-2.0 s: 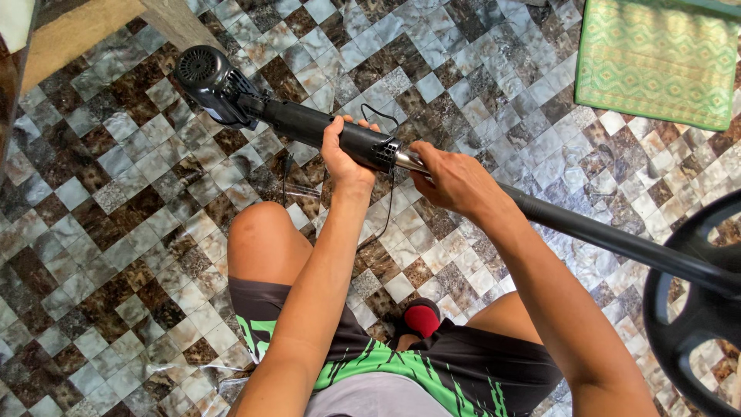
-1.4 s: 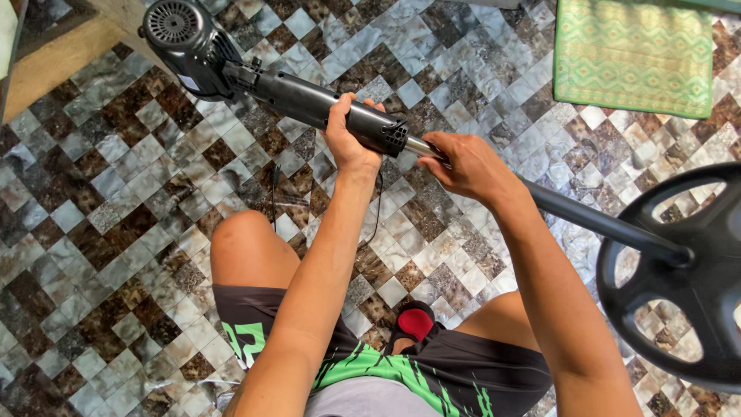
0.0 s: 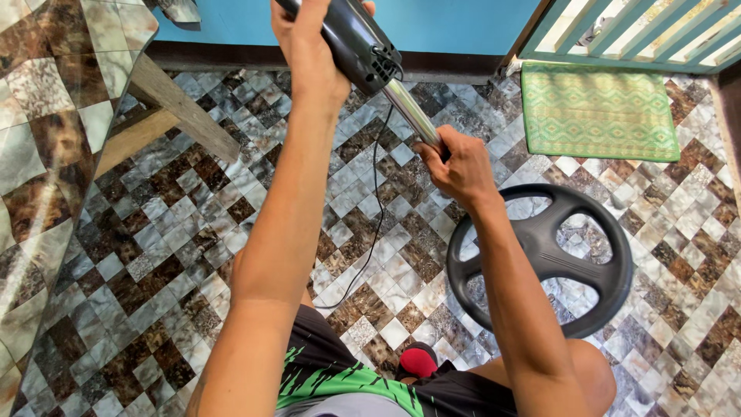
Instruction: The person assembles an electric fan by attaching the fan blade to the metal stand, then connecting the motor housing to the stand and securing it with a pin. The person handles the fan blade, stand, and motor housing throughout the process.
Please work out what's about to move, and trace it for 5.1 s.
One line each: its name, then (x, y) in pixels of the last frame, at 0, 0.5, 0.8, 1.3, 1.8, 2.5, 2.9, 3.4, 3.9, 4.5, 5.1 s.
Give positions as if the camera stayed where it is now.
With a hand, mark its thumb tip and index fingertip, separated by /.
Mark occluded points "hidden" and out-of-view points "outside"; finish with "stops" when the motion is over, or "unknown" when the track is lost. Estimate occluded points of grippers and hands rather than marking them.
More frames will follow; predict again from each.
black fan motor housing: (347, 35) (361, 28) (370, 23) (387, 15) outside (476, 8) (448, 20) (452, 16) (444, 23) (465, 36) (432, 20)
fan stand with round black base: (527, 241) (440, 249) (405, 247) (400, 222) (406, 216) (408, 217) (411, 215) (412, 213) (411, 214) (408, 216) (401, 208)
right hand: (418, 147)/(432, 152) (365, 145)/(381, 152) (356, 135)/(369, 141) (376, 124)/(386, 132) (399, 137)/(407, 139) (405, 119)/(416, 150) (398, 125)/(409, 151) (395, 124)/(405, 143) (398, 124)/(405, 140) (404, 119)/(409, 140) (394, 113)/(411, 126)

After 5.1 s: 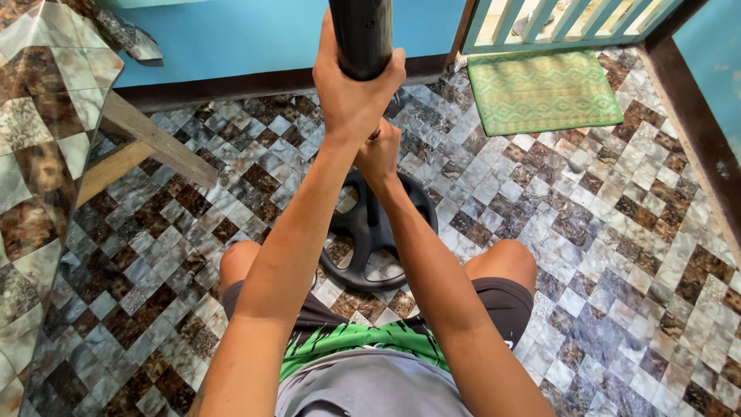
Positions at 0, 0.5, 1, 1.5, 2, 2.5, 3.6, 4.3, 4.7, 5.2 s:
black fan motor housing: (362, 32) (343, 39) (311, 40) (291, 51) (274, 66) (285, 81) (280, 83) (270, 100) (281, 119) (272, 134)
fan stand with round black base: (372, 215) (440, 232) (527, 215) (518, 228) (512, 218) (493, 227) (467, 246) (514, 249) (524, 273) (530, 287)
left hand: (398, 54)/(365, 9) (383, 22)/(369, 23) (351, 27)/(345, 24) (346, 65)/(345, 51) (349, 91)/(307, 52) (353, 104)/(316, 60) (338, 114)/(313, 72) (362, 142)/(338, 111) (354, 157)/(352, 133) (322, 158)/(317, 135)
right hand: (353, 125)/(370, 136) (368, 109)/(381, 118) (444, 189)/(468, 160) (444, 195)/(447, 191) (432, 182)/(441, 175) (412, 188)/(418, 180) (375, 204)/(383, 183) (391, 180)/(390, 164) (392, 198)/(391, 188) (385, 214)/(388, 210)

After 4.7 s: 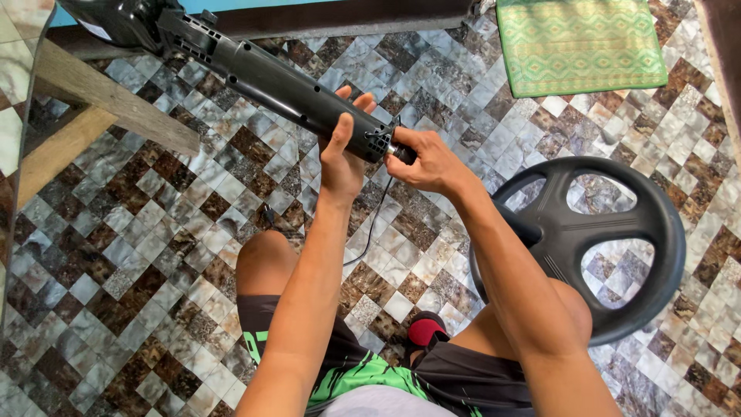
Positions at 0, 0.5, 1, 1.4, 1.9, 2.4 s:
black fan motor housing: (255, 73) (247, 93) (252, 112) (244, 115) (259, 119) (254, 128)
fan stand with round black base: (538, 234) (545, 249) (544, 251) (551, 256) (557, 270) (564, 272)
left hand: (345, 115)/(342, 85) (308, 118)/(300, 91) (309, 119)/(298, 107) (306, 138)/(299, 110) (308, 128)/(303, 118) (306, 144)/(302, 120)
right hand: (392, 158)/(389, 147) (384, 177)/(388, 172) (382, 183)/(394, 176) (383, 193)/(396, 189) (383, 192)/(395, 187) (387, 200)/(398, 196)

